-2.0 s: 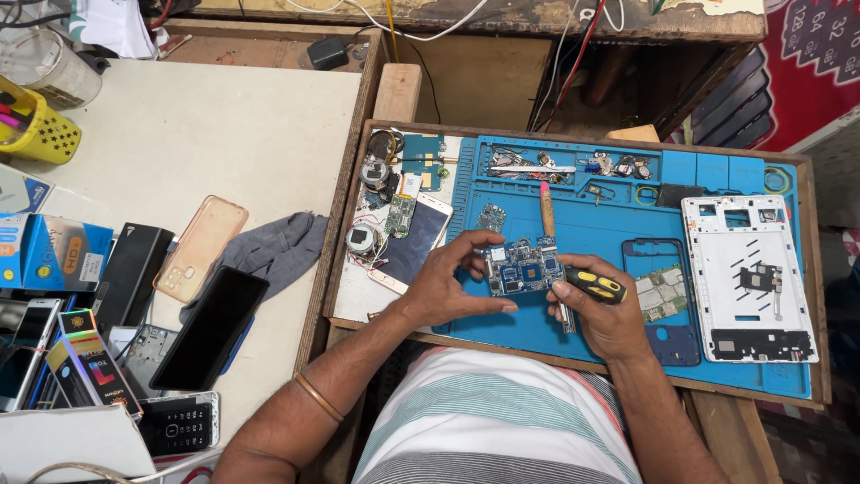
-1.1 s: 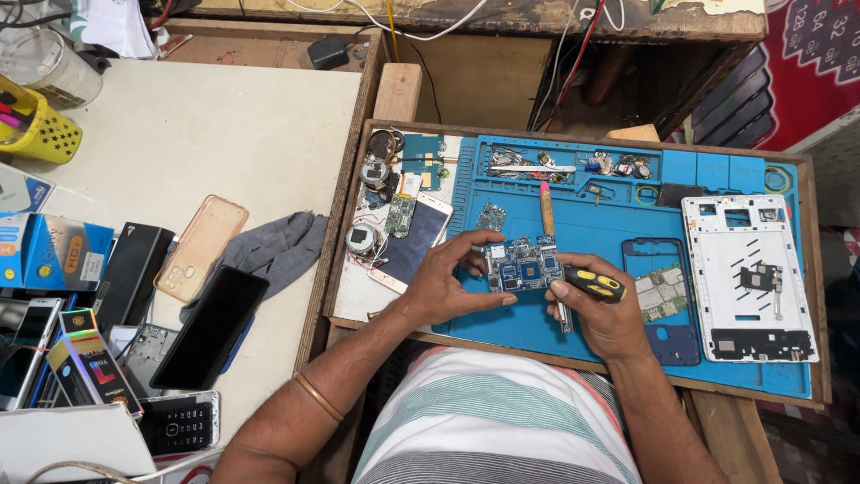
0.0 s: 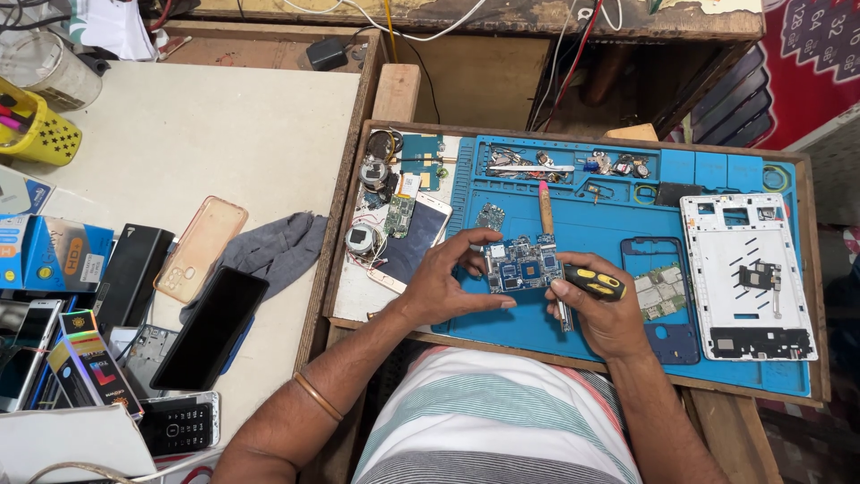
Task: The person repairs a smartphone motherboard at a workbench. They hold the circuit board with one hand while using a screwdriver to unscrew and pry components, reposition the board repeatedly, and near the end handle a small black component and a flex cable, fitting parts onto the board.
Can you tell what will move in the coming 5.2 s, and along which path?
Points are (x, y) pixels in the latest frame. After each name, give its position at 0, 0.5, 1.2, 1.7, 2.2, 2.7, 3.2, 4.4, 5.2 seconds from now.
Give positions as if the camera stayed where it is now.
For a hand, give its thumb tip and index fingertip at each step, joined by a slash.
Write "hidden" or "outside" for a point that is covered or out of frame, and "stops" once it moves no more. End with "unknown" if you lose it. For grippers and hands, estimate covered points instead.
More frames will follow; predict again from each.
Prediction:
blue motherboard: (523, 265) (521, 268) (518, 253) (521, 258) (523, 260) (524, 260) (524, 263) (511, 249) (524, 248)
yellow and black screwdriver: (587, 278) (585, 280) (596, 271) (562, 298) (562, 298) (568, 297) (565, 296) (597, 278) (586, 273)
left hand: (507, 308)/(498, 237) (505, 306)/(498, 240) (504, 290)/(495, 226) (506, 295)/(500, 227) (508, 298)/(503, 230) (508, 297)/(503, 230) (512, 302)/(503, 233) (501, 284)/(487, 220) (506, 285)/(499, 219)
right hand: (558, 284)/(553, 260) (556, 286)/(551, 261) (574, 271)/(583, 246) (544, 306)/(543, 277) (543, 306)/(542, 280) (552, 302)/(547, 279) (550, 302)/(545, 277) (581, 279)/(578, 257) (556, 275)/(555, 254)

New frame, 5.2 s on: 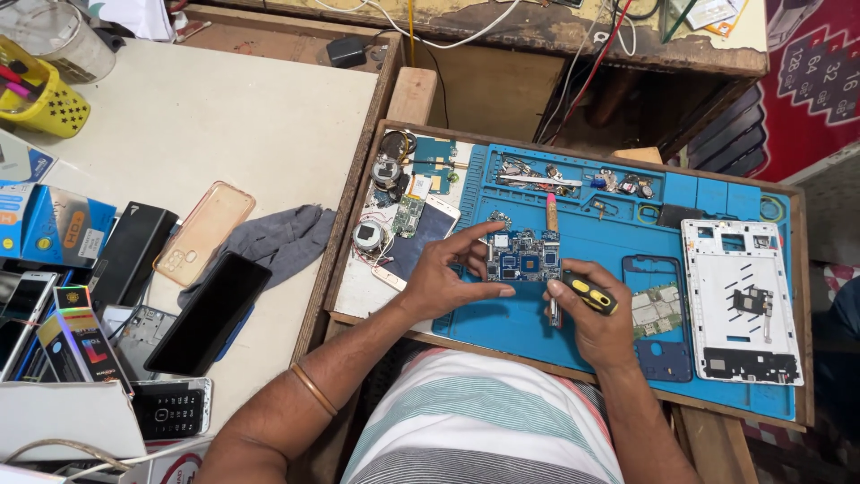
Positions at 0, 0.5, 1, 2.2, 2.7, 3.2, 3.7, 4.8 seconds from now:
blue motherboard: (524, 258) (523, 264) (535, 263) (541, 270) (539, 270) (539, 274) (538, 279) (535, 284)
yellow and black screwdriver: (583, 288) (581, 297) (594, 298) (592, 310) stops
left hand: (505, 293)/(502, 228) (489, 252)/(503, 235) (500, 270)/(503, 239) (506, 295)/(512, 253) (506, 297)/(510, 227) (507, 306)/(514, 236) (509, 315)/(510, 253) (513, 328)/(517, 256)
right hand: (553, 287)/(554, 267) (553, 295)/(557, 275) (567, 292)/(569, 272) (562, 305)/(566, 286) (563, 304)/(568, 285) (567, 305)/(570, 286) stops

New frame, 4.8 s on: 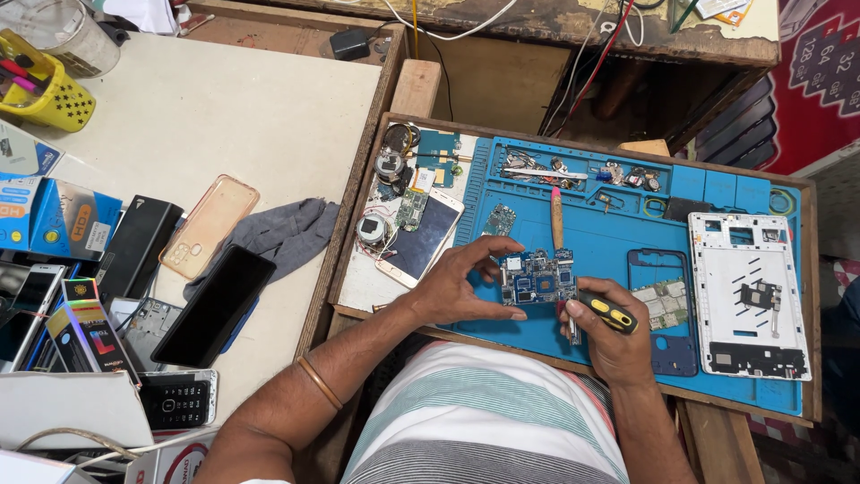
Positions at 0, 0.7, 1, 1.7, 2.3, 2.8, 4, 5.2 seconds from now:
blue motherboard: (539, 278) (537, 278) (537, 279) (536, 278) (536, 278) (529, 266) (536, 272) (525, 254)
yellow and black screwdriver: (602, 308) (603, 309) (602, 309) (600, 308) (601, 308) (608, 295) (568, 329) (624, 293)
left hand: (517, 323)/(521, 250) (516, 320)/(518, 250) (516, 320)/(516, 251) (516, 319)/(517, 252) (516, 317)/(516, 252) (512, 302)/(510, 241) (516, 310)/(520, 241) (511, 294)/(504, 224)
right hand: (574, 305)/(573, 285) (574, 306)/(572, 285) (573, 306)/(571, 286) (571, 307)/(570, 286) (572, 306)/(570, 286) (587, 295)/(597, 272) (549, 329)/(548, 302) (611, 288)/(614, 267)

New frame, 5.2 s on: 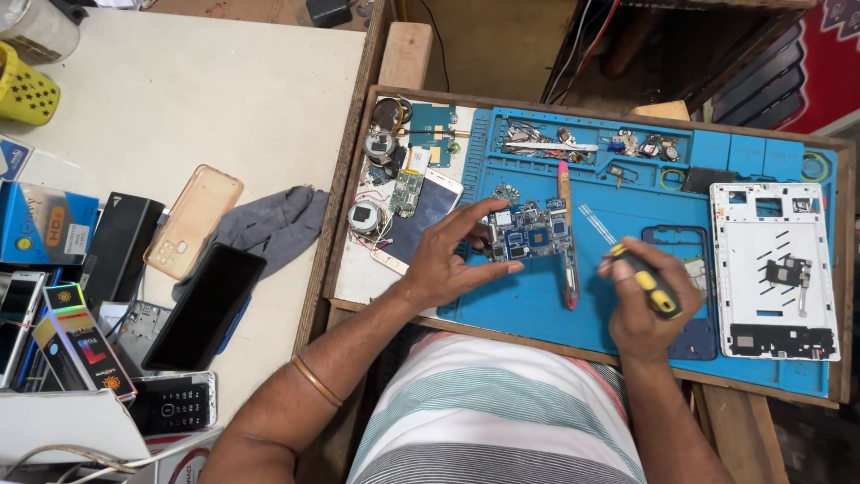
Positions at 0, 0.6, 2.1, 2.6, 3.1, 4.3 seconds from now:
yellow and black screwdriver: (637, 270) (595, 277) (579, 297) (570, 290) (574, 294) (642, 267)
right hand: (622, 265)/(626, 243) (571, 271)/(586, 249) (557, 299)/(565, 272) (548, 296)/(554, 265) (555, 297)/(555, 270) (627, 263)/(628, 239)

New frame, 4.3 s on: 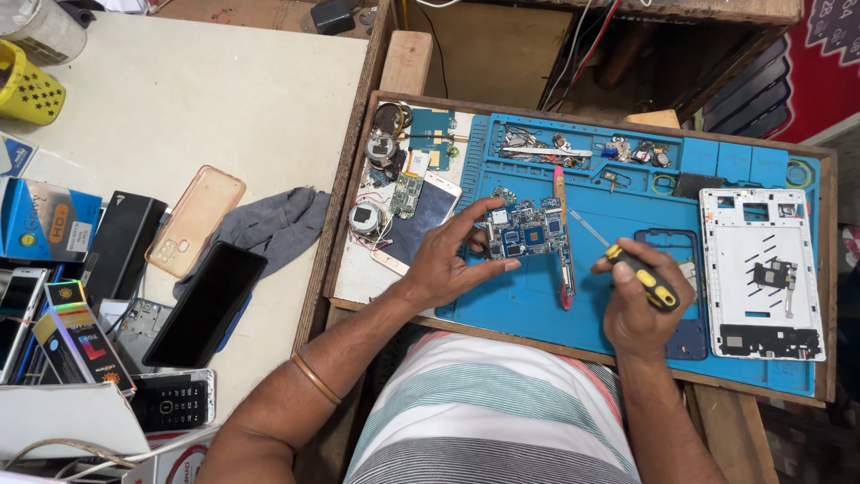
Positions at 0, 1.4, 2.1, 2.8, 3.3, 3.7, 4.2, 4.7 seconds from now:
yellow and black screwdriver: (636, 270) (566, 294) stops
left hand: (512, 270)/(502, 202) (517, 281)/(508, 210) stops
right hand: (621, 266)/(621, 243) (544, 299)/(552, 271) (545, 296)/(552, 268) (548, 294)/(552, 270) (549, 297)/(551, 275) (552, 294)/(555, 271) stops

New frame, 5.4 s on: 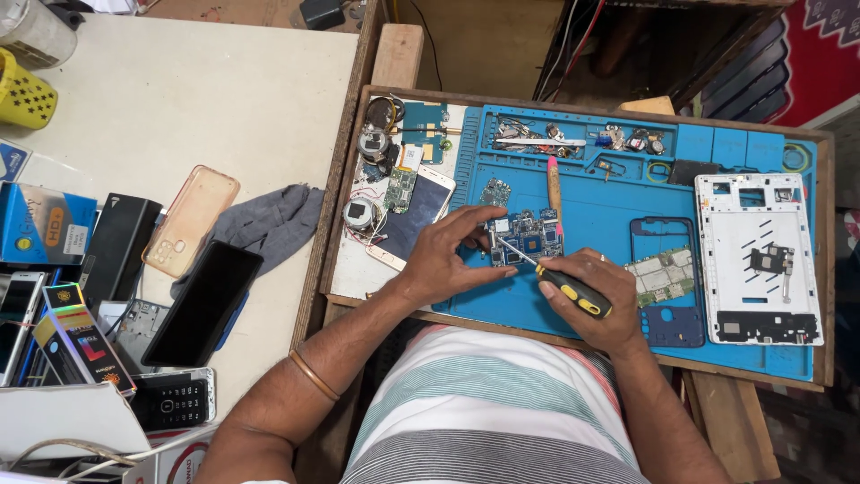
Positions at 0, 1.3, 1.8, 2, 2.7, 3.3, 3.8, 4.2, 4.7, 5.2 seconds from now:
blue motherboard: (527, 238) (517, 222) (518, 224) (517, 223) (508, 214) (517, 220) (523, 227) stops
yellow and black screwdriver: (563, 282) (619, 251) (617, 251) (617, 251) (618, 252) (600, 254) (594, 260) stops
left hand: (510, 277)/(504, 208) (504, 262)/(494, 197) (504, 264)/(494, 199) (503, 263)/(493, 198) (500, 256)/(481, 193) (504, 260)/(492, 193) (508, 267)/(499, 197) (507, 266)/(497, 193) (506, 264)/(495, 196) (506, 267)/(493, 201)
right hand: (544, 288)/(544, 263) (603, 246)/(607, 227) (603, 245)/(607, 226) (603, 245)/(606, 226) (604, 246)/(608, 227) (583, 255)/(587, 230) (570, 262)/(581, 238) stops

